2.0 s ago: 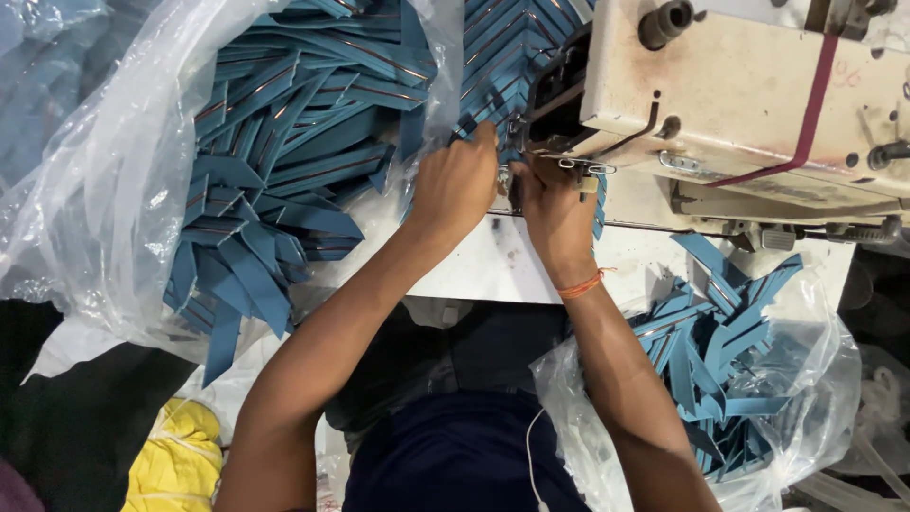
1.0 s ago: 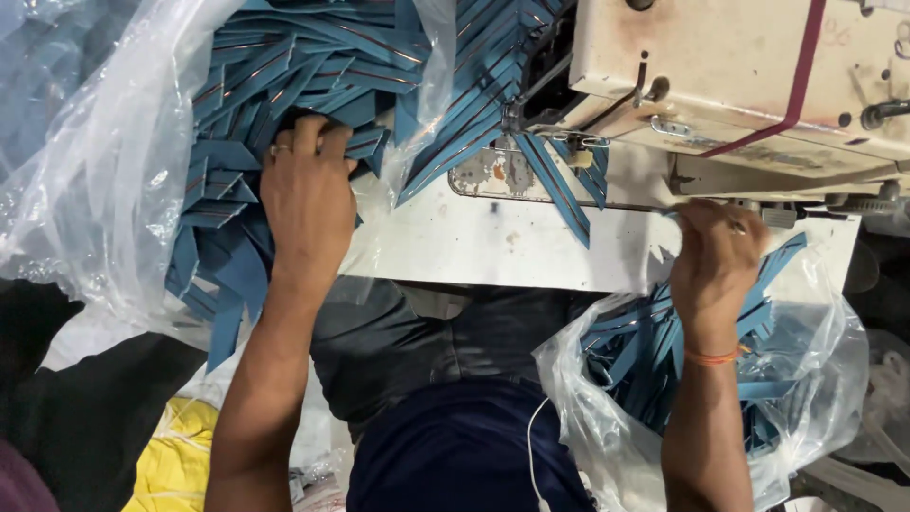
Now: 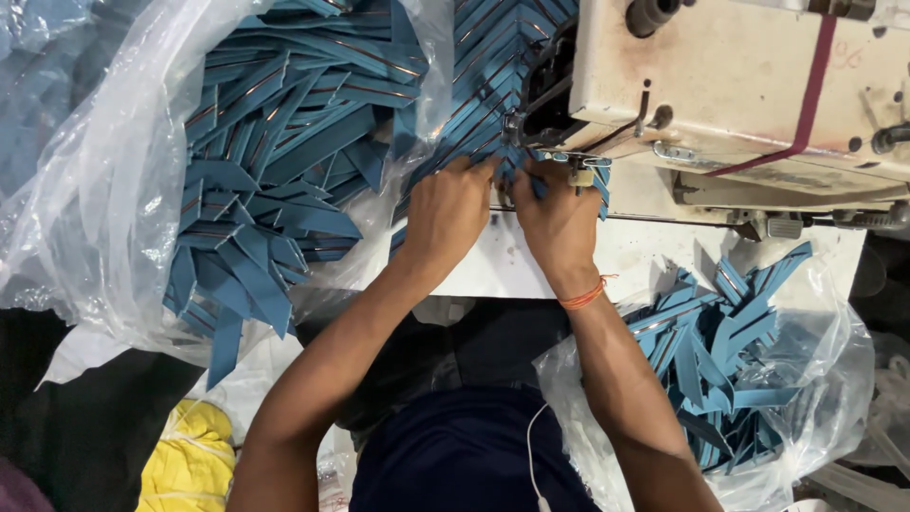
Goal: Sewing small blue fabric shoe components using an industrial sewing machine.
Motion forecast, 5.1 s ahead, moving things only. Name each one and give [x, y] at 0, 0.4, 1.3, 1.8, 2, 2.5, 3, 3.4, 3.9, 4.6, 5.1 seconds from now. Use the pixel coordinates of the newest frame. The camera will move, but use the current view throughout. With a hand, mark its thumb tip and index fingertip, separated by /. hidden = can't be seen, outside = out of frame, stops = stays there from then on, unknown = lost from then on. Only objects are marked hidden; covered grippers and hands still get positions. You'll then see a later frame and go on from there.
long blue fabric strip: [448, 178] [436, 156] [462, 214] [462, 214] [462, 214] hidden hidden hidden hidden hidden hidden
short blue fabric strip: [540, 182] [545, 171] [558, 203] [558, 203] [558, 203] hidden hidden hidden hidden hidden hidden
long blue fabric strip: hidden hidden [340, 127] [345, 140] [404, 210] [433, 194] [433, 184] [432, 171] [423, 168] [459, 192] [459, 192]
short blue fabric strip: hidden hidden [730, 276] [722, 268] [611, 234] [540, 208] [542, 174] [534, 162] [542, 167] [563, 212] [563, 212]
long blue fabric strip: hidden hidden hidden hidden hidden hidden hidden hidden hidden [397, 81] [401, 164]
short blue fabric strip: hidden hidden hidden hidden hidden hidden hidden hidden hidden [729, 265] [586, 258]
left hand: [483, 177]/[495, 161] [491, 157]/[486, 141] [360, 150]/[345, 124] [361, 165]/[356, 143] [445, 209]/[455, 172] [470, 213]/[486, 173] [483, 196]/[478, 186] [482, 186]/[478, 164] [479, 169]/[482, 122] [391, 98]/[391, 77] [420, 186]/[427, 148]
right hand: [522, 175]/[532, 167] [522, 159]/[529, 154] [724, 283]/[742, 268] [724, 271]/[737, 269] [610, 236]/[616, 219] [527, 213]/[531, 184] [514, 188]/[519, 165] [517, 173]/[522, 154] [522, 177]/[529, 146] [723, 264]/[717, 262] [620, 251]/[626, 224]

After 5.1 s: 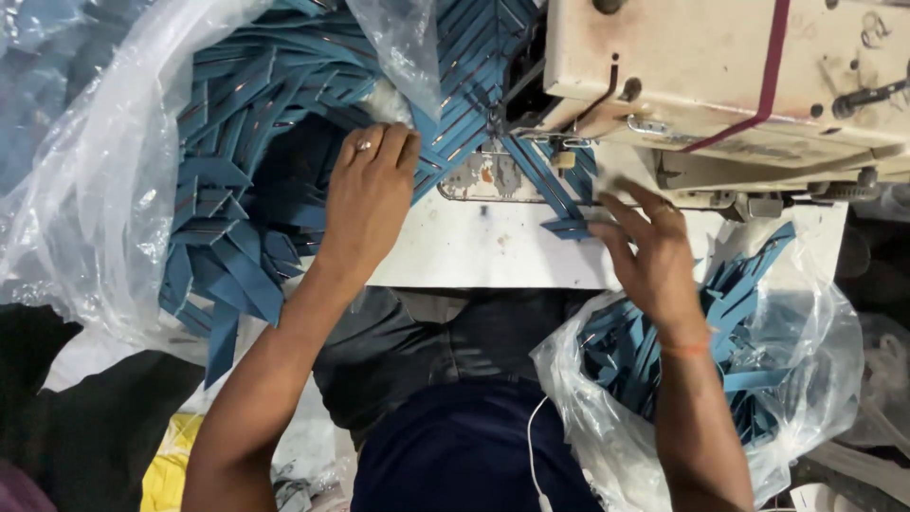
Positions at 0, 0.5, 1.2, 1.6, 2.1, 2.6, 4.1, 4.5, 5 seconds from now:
long blue fabric strip: [384, 142] [401, 183] [410, 170] [414, 164] [415, 160] [419, 150] hidden hidden hidden
short blue fabric strip: [572, 228] [535, 160] [527, 167] [525, 163] [532, 148] [532, 137] hidden hidden hidden
short blue fabric strip: hidden hidden hidden hidden hidden hidden [511, 160] [503, 141] [500, 128]
left hand: [404, 163]/[409, 125] [463, 155]/[470, 136] [463, 158]/[468, 131] [462, 157]/[467, 129] [467, 146]/[471, 108] [466, 130]/[468, 96] [467, 155]/[469, 128] [462, 152]/[467, 122] [464, 139]/[466, 103]
right hand: [605, 219]/[609, 191] [536, 181]/[543, 150] [513, 162]/[515, 149] [513, 156]/[519, 151] [513, 137]/[518, 128] [521, 127]/[526, 118] [497, 169]/[504, 146] [495, 156]/[499, 133] [495, 141]/[497, 119]

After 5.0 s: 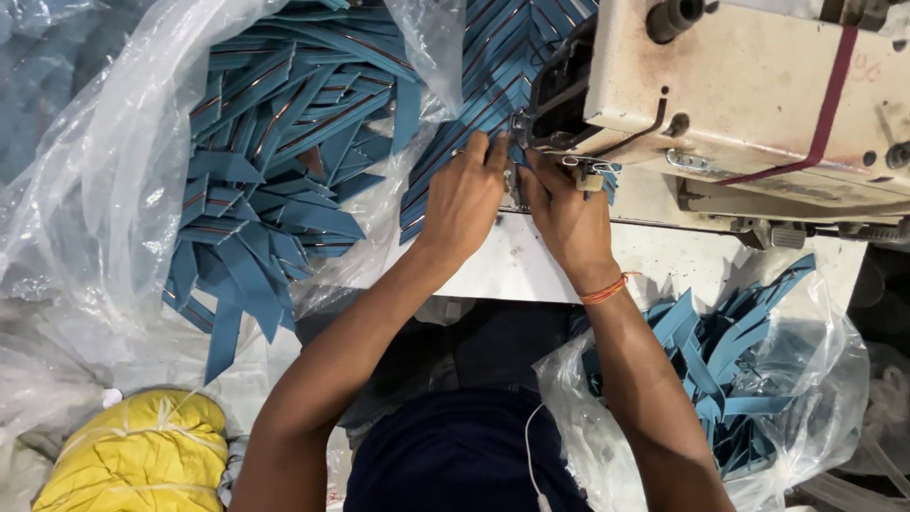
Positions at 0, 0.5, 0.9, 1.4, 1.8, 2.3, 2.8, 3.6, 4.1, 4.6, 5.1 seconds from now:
long blue fabric strip: [431, 196] [429, 184] [461, 184] [461, 184] hidden hidden hidden hidden hidden hidden hidden
short blue fabric strip: [537, 171] [547, 184] [580, 208] [580, 208] hidden hidden hidden hidden hidden hidden hidden
long blue fabric strip: hidden hidden [406, 122] [446, 250] [419, 214] [424, 204] [425, 193] [453, 187] [453, 187] hidden hidden
short blue fabric strip: hidden hidden [660, 308] [706, 324] [546, 193] [535, 180] [531, 161] [562, 197] [562, 197] hidden hidden
long blue fabric strip: hidden hidden hidden hidden hidden hidden hidden [380, 65] [412, 69] [422, 199] [440, 183]
short blue fabric strip: hidden hidden hidden hidden hidden hidden hidden [677, 309] [671, 296] [536, 191] [536, 171]
left hand: [492, 168]/[497, 131] [485, 161]/[493, 131] [424, 119]/[390, 129] [474, 249]/[424, 235] [486, 178]/[488, 165] [481, 184]/[492, 146] [483, 171]/[491, 131] [360, 111]/[371, 51] [362, 65]/[368, 45] [486, 180]/[495, 163] [488, 163]/[490, 156]
right hand: [526, 176]/[530, 154] [547, 196]/[559, 167] [669, 290]/[689, 299] [686, 333]/[705, 323] [550, 205]/[552, 193] [522, 195]/[525, 170] [521, 175]/[522, 151] [685, 301]/[695, 292] [671, 299]/[689, 303] [535, 194]/[536, 176] [526, 181]/[529, 163]

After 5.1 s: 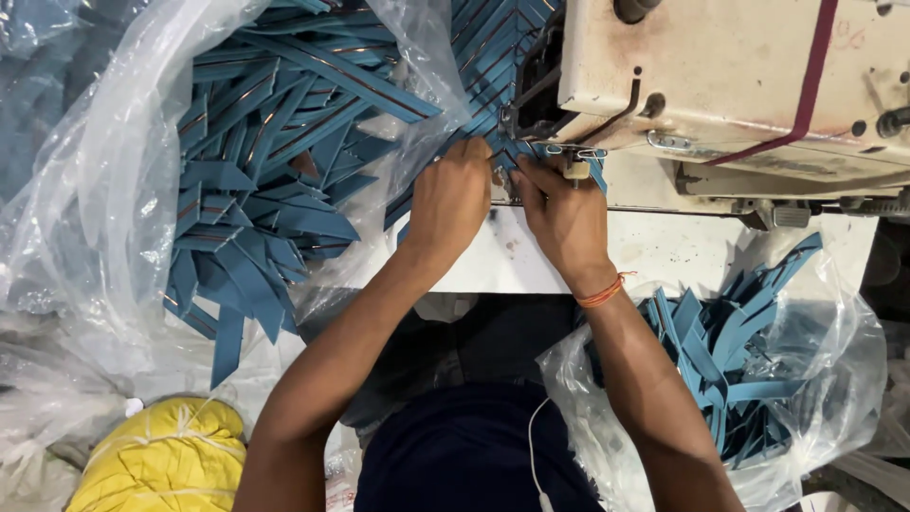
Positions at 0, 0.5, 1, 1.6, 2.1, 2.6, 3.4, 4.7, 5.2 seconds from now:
long blue fabric strip: [434, 185] [419, 169] [416, 170] [456, 183] hidden hidden hidden hidden hidden
short blue fabric strip: [529, 168] [538, 160] [534, 150] [570, 190] [570, 190] hidden hidden hidden hidden
long blue fabric strip: hidden hidden hidden [383, 89] [444, 187] [434, 209] [416, 185] [457, 179] hidden
short blue fabric strip: hidden hidden hidden [680, 315] [683, 288] [549, 185] [549, 153] [576, 191] [576, 191]
long blue fabric strip: hidden hidden hidden hidden hidden hidden hidden [336, 3] [459, 160]
short blue fabric strip: hidden hidden hidden hidden hidden hidden hidden [679, 326] [665, 234]
left hand: [481, 163]/[483, 155] [483, 160]/[481, 136] [475, 150]/[473, 137] [359, 112]/[370, 96] [484, 196]/[486, 169] [479, 196]/[485, 152] [467, 182]/[484, 136] [347, 44]/[343, 26] [473, 185]/[482, 149]
right hand: [519, 178]/[521, 160] [519, 149]/[520, 136] [535, 160]/[544, 148] [658, 322]/[685, 304] [678, 291]/[690, 282] [537, 182]/[536, 163] [528, 146]/[529, 134] [673, 329]/[695, 319] [654, 244]/[665, 234]

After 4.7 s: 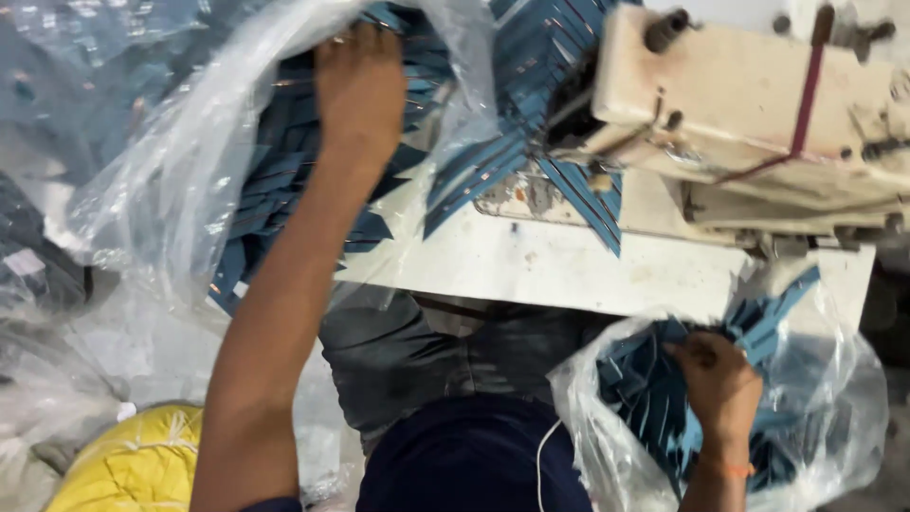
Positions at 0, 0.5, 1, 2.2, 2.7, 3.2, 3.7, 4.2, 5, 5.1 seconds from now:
long blue fabric strip: [377, 28] [478, 166] [446, 192] [454, 173] [452, 173] [452, 173] hidden hidden hidden hidden
short blue fabric strip: [675, 341] [662, 244] [553, 193] [555, 169] [569, 191] [569, 191] [569, 191] hidden hidden hidden
long blue fabric strip: hidden hidden hidden hidden hidden [387, 71] [479, 173] [455, 165] [454, 154] [452, 151]
short blue fabric strip: hidden hidden hidden hidden hidden [711, 334] [580, 221] [556, 185] [558, 170] [558, 171]
left hand: [384, 63]/[381, 48] [490, 186]/[500, 155] [494, 179]/[502, 160] [504, 150]/[495, 142] [386, 98]/[382, 86] [361, 100]/[363, 86] [510, 179]/[522, 160] [504, 157]/[500, 157] [510, 148]/[502, 137] [505, 146]/[499, 133]
right hand: [670, 343]/[690, 335] [652, 251]/[662, 243] [542, 189]/[546, 172] [534, 157]/[537, 153] [715, 295]/[730, 285] [708, 338]/[738, 343] [586, 241]/[595, 215] [539, 176]/[546, 163] [536, 153]/[541, 146] [536, 154]/[539, 150]

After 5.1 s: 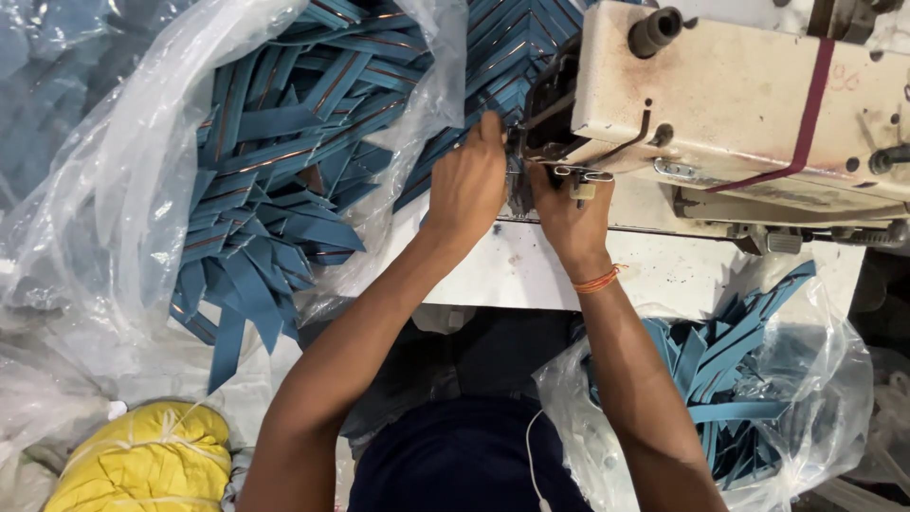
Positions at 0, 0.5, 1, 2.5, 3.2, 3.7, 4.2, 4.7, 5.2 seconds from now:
long blue fabric strip: [438, 159] [469, 186] [469, 186] hidden hidden hidden hidden hidden hidden
short blue fabric strip: [555, 176] [579, 205] [579, 205] hidden hidden hidden hidden hidden hidden
long blue fabric strip: hidden hidden [496, 240] [432, 188] [433, 178] [539, 200] [539, 200] hidden hidden
short blue fabric strip: hidden hidden [730, 348] [550, 168] [558, 171] [584, 201] [584, 201] [584, 201] hidden
long blue fabric strip: hidden hidden hidden hidden hidden [253, 105] [462, 198] [429, 197] [435, 184]
short blue fabric strip: hidden hidden hidden hidden hidden [740, 328] [772, 332] [573, 214] [541, 194]
left hand: [497, 149]/[489, 136] [312, 143]/[291, 95] [333, 207]/[372, 161] [494, 150]/[487, 145] [489, 159]/[495, 145] [239, 163]/[244, 149] [487, 199]/[482, 184] [489, 179]/[488, 158] [490, 177]/[493, 155]
right hand: [530, 162]/[534, 156] [792, 322]/[794, 312] [720, 349]/[759, 357] [528, 160]/[529, 156] [568, 170]/[583, 162] [723, 318]/[753, 324] [759, 344]/[778, 351] [567, 236]/[569, 203] [529, 201]/[536, 170]

